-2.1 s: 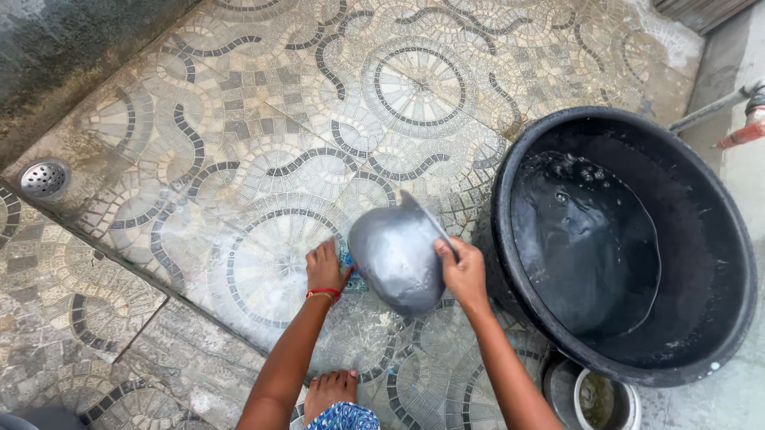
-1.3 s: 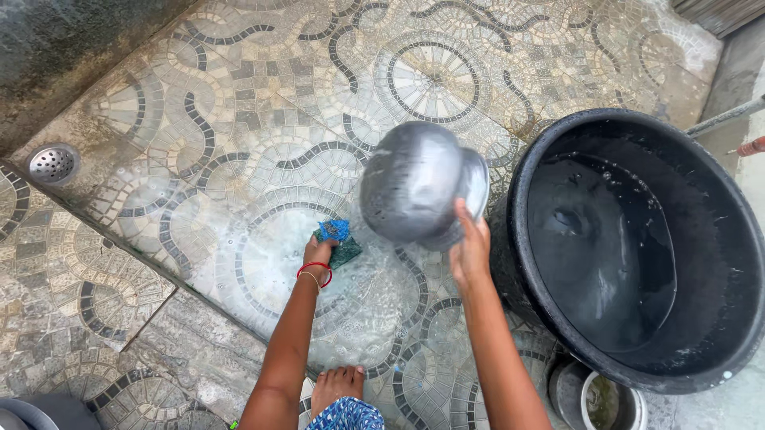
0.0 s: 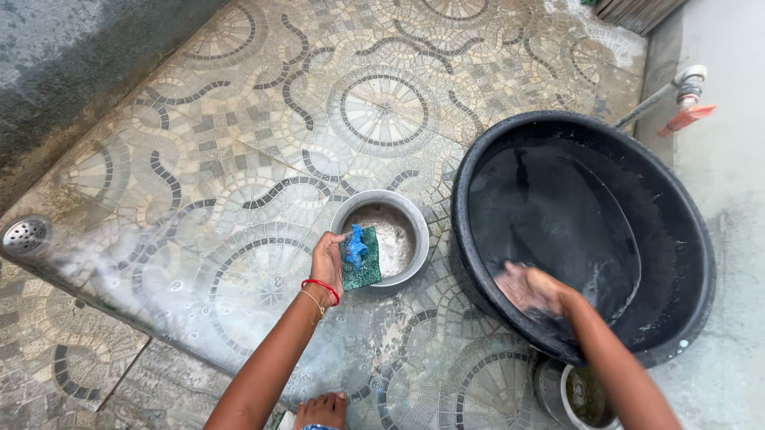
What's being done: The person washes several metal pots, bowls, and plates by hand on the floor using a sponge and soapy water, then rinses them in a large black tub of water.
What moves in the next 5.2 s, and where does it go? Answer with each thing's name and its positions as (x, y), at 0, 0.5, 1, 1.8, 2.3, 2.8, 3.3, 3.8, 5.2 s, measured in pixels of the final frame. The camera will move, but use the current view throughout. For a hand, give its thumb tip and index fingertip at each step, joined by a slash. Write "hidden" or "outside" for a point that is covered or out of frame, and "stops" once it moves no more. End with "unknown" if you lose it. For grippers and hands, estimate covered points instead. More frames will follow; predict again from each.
green and blue scrub sponge: (360, 256) (383, 257) (375, 257) (380, 266) (380, 272) (367, 263) (375, 254) (366, 255) (413, 201)
left hand: (342, 238)/(356, 237) (371, 253)/(371, 250) (373, 256)/(372, 238) (382, 252)/(382, 250) (386, 243)/(389, 254) (363, 254)/(382, 247) (359, 215)/(385, 231) (371, 223)/(369, 235) (359, 209)/(388, 240)
right hand: (521, 273)/(517, 291) (453, 218)/(441, 223) (516, 270)/(514, 284) (562, 273)/(564, 284) (408, 242)/(388, 248) (554, 294)/(550, 288) (389, 235)/(378, 236) (551, 280)/(550, 292) (416, 157)/(414, 193)

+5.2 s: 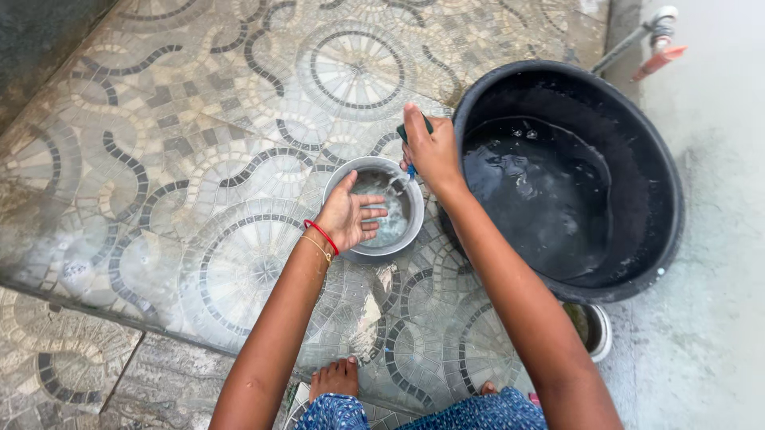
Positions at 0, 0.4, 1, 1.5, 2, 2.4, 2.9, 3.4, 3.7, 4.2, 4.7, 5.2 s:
round aluminium pot with flared rim: (374, 209) (374, 209) (374, 209) (374, 209) (359, 229) (337, 236) (352, 212) (370, 209) (357, 233) (360, 233) (384, 218) (371, 213)
green and blue scrub sponge: (412, 141) (520, 259) outside outside stops
left hand: (352, 170)/(384, 201) (476, 197)/(458, 210) outside (534, 332)/(515, 313) (339, 224)/(337, 224) (281, 218)/(285, 233) (304, 186)/(308, 199) (362, 212)/(361, 206) (363, 196)/(357, 199) (364, 211)/(337, 228) (373, 237)/(378, 232) (338, 251)/(351, 230)
right hand: (408, 106)/(408, 146) (488, 180)/(481, 214) outside (570, 352)/(583, 344) (519, 225)/(529, 226) (515, 239)/(515, 249) (406, 178)/(400, 188) (530, 235)/(531, 246) (399, 200)/(381, 207) (558, 223)/(564, 227) (417, 220)/(396, 214) (529, 239)/(522, 245)

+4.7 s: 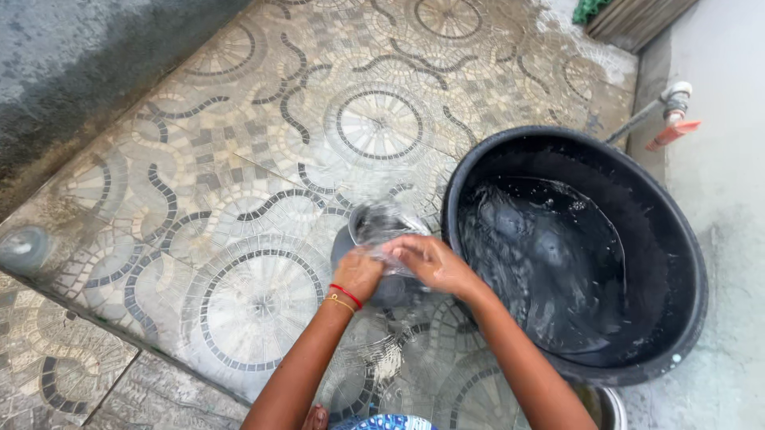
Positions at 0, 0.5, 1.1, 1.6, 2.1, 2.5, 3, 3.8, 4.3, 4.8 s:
round aluminium pot with flared rim: (382, 252) (368, 246) (381, 296) outside outside outside outside outside outside outside
left hand: (370, 269)/(376, 265) (336, 279)/(350, 260) (353, 261)/(371, 255) (502, 367)/(518, 366) outside outside outside outside outside (496, 336)/(520, 295)
right hand: (411, 257)/(392, 249) (525, 289)/(518, 294) (379, 273)/(383, 257) (520, 428)/outside outside outside outside outside outside outside/(733, 427)

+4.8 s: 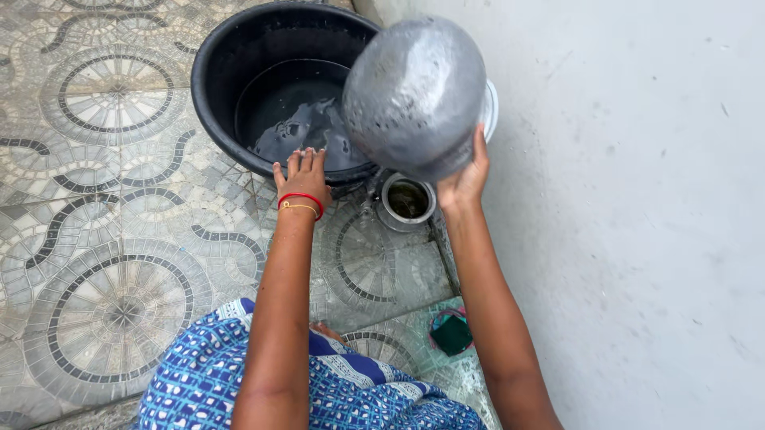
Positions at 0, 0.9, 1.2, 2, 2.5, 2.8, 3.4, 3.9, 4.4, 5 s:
round aluminium pot with flared rim: (418, 99) (326, 123) (398, 138) (438, 182) (336, 181) (324, 166) (347, 185) (335, 251) (263, 205) (223, 125)
left hand: (327, 190)/(320, 151) (315, 191)/(294, 162) (335, 182)/(341, 162) (349, 200)/(350, 206) (257, 140)/(251, 152) (289, 177)/(282, 150) (304, 173)/(302, 147) (216, 212)/(217, 209) (214, 262)/(228, 263) (177, 196)/(187, 188)
right hand: (479, 131)/(460, 125) (328, 90)/(336, 93) (442, 95)/(442, 114) (493, 164)/(482, 163) (350, 178)/(326, 161) (306, 225)/(288, 196) (329, 213)/(326, 216) (349, 203)/(351, 213) (303, 197)/(284, 201) (288, 140)/(264, 137)

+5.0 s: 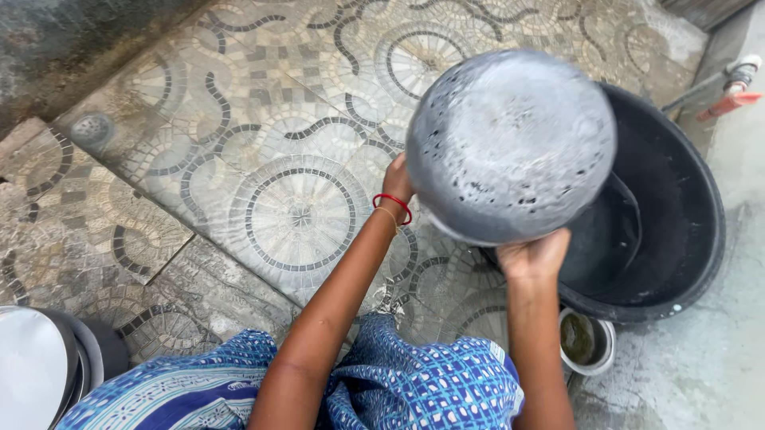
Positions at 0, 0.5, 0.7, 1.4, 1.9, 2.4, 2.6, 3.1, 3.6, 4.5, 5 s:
round aluminium pot with flared rim: (510, 147) (575, 216) (567, 218) (513, 275) (461, 270) (457, 289) (464, 319) (448, 207) (595, 171) (563, 204) (483, 252)
left hand: (413, 159)/(423, 156) (489, 249)/(526, 230) (476, 256)/(498, 228) (416, 224)/(427, 239) (411, 255)/(423, 262) (408, 218)/(418, 221) (414, 219)/(422, 224) (367, 150)/(378, 159) (414, 140)/(425, 142) (444, 213)/(452, 185) (433, 180)/(437, 187)
right hand: (549, 209)/(529, 185) (626, 218)/(616, 219) (601, 199)/(607, 199) (554, 286)/(554, 273) (399, 286)/(436, 274) (445, 321)/(457, 307) (453, 303)/(478, 307) (390, 167)/(420, 167) (603, 131)/(628, 136) (596, 195)/(593, 178) (532, 232)/(536, 220)

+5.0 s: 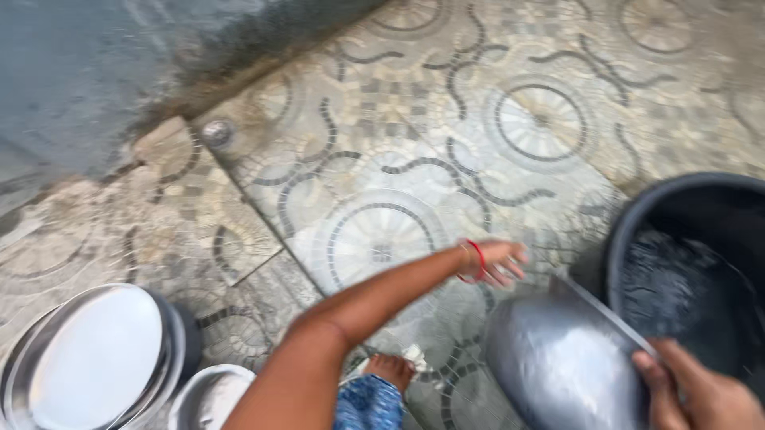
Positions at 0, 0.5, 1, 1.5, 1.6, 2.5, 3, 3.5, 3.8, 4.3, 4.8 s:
round aluminium pot with flared rim: (571, 358) (511, 288) (493, 285) (494, 322) (495, 320) (522, 212) (624, 223) (661, 294) (685, 279) (680, 321) (672, 337)
left hand: (522, 253)/(524, 260) (477, 212)/(481, 222) (458, 260)/(475, 244) (489, 287)/(508, 266) (484, 288)/(504, 266) (442, 205)/(456, 217) (479, 219)/(490, 224) (636, 323)/(673, 310) (608, 317)/(606, 283) (615, 293)/(630, 272) (667, 292)/(698, 292)
right hand: (640, 355)/(647, 342) (520, 244)/(533, 246) (489, 333)/(484, 318) (452, 337)/(448, 338) (457, 331)/(455, 329) (545, 160)/(557, 185) (725, 178)/(701, 197) (659, 324)/(662, 325) (640, 340)/(667, 311) (595, 346)/(589, 318) (609, 314)/(615, 310)

